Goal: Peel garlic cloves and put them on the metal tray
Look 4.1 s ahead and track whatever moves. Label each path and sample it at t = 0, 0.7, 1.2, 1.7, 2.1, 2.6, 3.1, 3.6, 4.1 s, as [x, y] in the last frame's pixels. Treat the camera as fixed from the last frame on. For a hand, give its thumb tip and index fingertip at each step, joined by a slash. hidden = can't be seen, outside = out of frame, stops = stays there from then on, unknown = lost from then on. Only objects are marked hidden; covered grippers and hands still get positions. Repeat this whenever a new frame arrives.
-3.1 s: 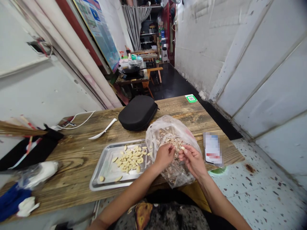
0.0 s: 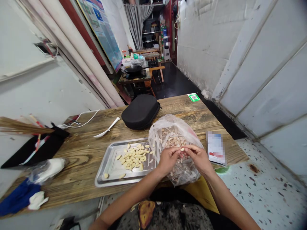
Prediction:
left hand: [181, 150]/[185, 151] [181, 149]/[179, 151] [180, 151]/[178, 155] [178, 149]/[181, 147] [180, 154]/[184, 154] [180, 157]/[184, 154] [178, 153]/[180, 153] [183, 155]/[182, 163] [180, 154]/[181, 164]
right hand: [184, 149]/[182, 147] [183, 155]/[181, 147] [181, 157]/[179, 160] [183, 155]/[182, 155] [184, 157]/[182, 154] [186, 157]/[182, 155] [186, 158]/[184, 155] [186, 156]/[183, 155] [183, 157]/[180, 164]

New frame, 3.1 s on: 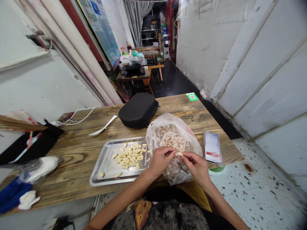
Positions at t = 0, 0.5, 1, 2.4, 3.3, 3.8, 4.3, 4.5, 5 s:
left hand: [175, 152]/[177, 152] [180, 155]/[179, 162] [177, 153]/[178, 163] [176, 155]/[179, 155] [181, 160]/[183, 162] [180, 153]/[180, 155] [176, 146]/[178, 136] [180, 150]/[184, 148] [179, 151]/[183, 149]
right hand: [183, 158]/[181, 154] [183, 156]/[181, 154] [181, 156]/[177, 163] [225, 152]/[220, 153] [183, 157]/[182, 169] [183, 152]/[180, 161] [186, 151]/[182, 153] [185, 151]/[180, 149] [181, 151]/[180, 155]

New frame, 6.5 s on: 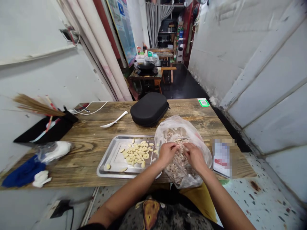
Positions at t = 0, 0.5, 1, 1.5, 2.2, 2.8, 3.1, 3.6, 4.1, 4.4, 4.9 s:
garlic clove: hidden [182, 148] [182, 150] [182, 150] [189, 151] [187, 152] [186, 152] [188, 151] [185, 151] [185, 152] [196, 149]
left hand: [179, 146]/[181, 146] [182, 150]/[184, 148] [182, 151]/[183, 154] [181, 150]/[182, 152] [186, 151]/[190, 152] [184, 151]/[186, 152] [184, 151]/[184, 152] [185, 150]/[189, 150] [184, 151]/[186, 153] [182, 151]/[184, 153] [181, 151]/[182, 154]
right hand: [186, 152]/[182, 146] [184, 152]/[181, 147] [185, 154]/[181, 150] [185, 154]/[182, 150] [192, 153]/[188, 148] [190, 154]/[186, 148] [188, 155]/[187, 151] [190, 153]/[188, 149] [189, 156]/[184, 151] [187, 156]/[185, 150] [197, 151]/[194, 149]

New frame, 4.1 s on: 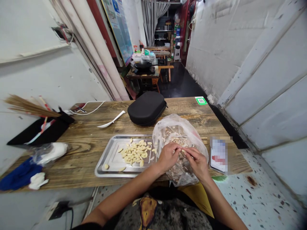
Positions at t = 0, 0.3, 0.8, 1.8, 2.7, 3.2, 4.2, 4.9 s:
garlic clove: [182, 149] [183, 150] [193, 147] [186, 154] [187, 149] [185, 151] [132, 141] hidden
left hand: [181, 149]/[184, 151] [179, 149]/[182, 150] [179, 149]/[179, 152] [184, 152]/[181, 161] [176, 150]/[184, 145] [181, 151]/[179, 152] [133, 140]/[137, 137] [182, 150]/[183, 155]
right hand: [186, 153]/[181, 149] [185, 154]/[182, 148] [194, 149]/[191, 146] [189, 151]/[188, 161] [188, 151]/[187, 148] [186, 152]/[187, 152] [179, 140]/[178, 140] [184, 151]/[182, 149]

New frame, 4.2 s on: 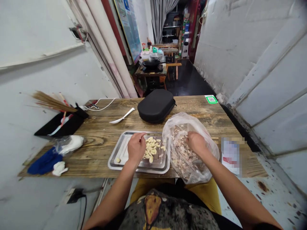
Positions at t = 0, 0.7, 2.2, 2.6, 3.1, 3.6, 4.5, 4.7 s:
left hand: [143, 137]/[147, 134] [192, 149]/[194, 154] [189, 150]/[189, 153] [194, 153]/[194, 150] [194, 151]/[195, 153] [192, 151]/[193, 155] [194, 150]/[196, 151] [194, 150]/[195, 152]
right hand: [188, 139]/[187, 139] [195, 151]/[191, 148] [194, 155]/[192, 150] [200, 151]/[197, 146] [199, 153]/[194, 148] stops

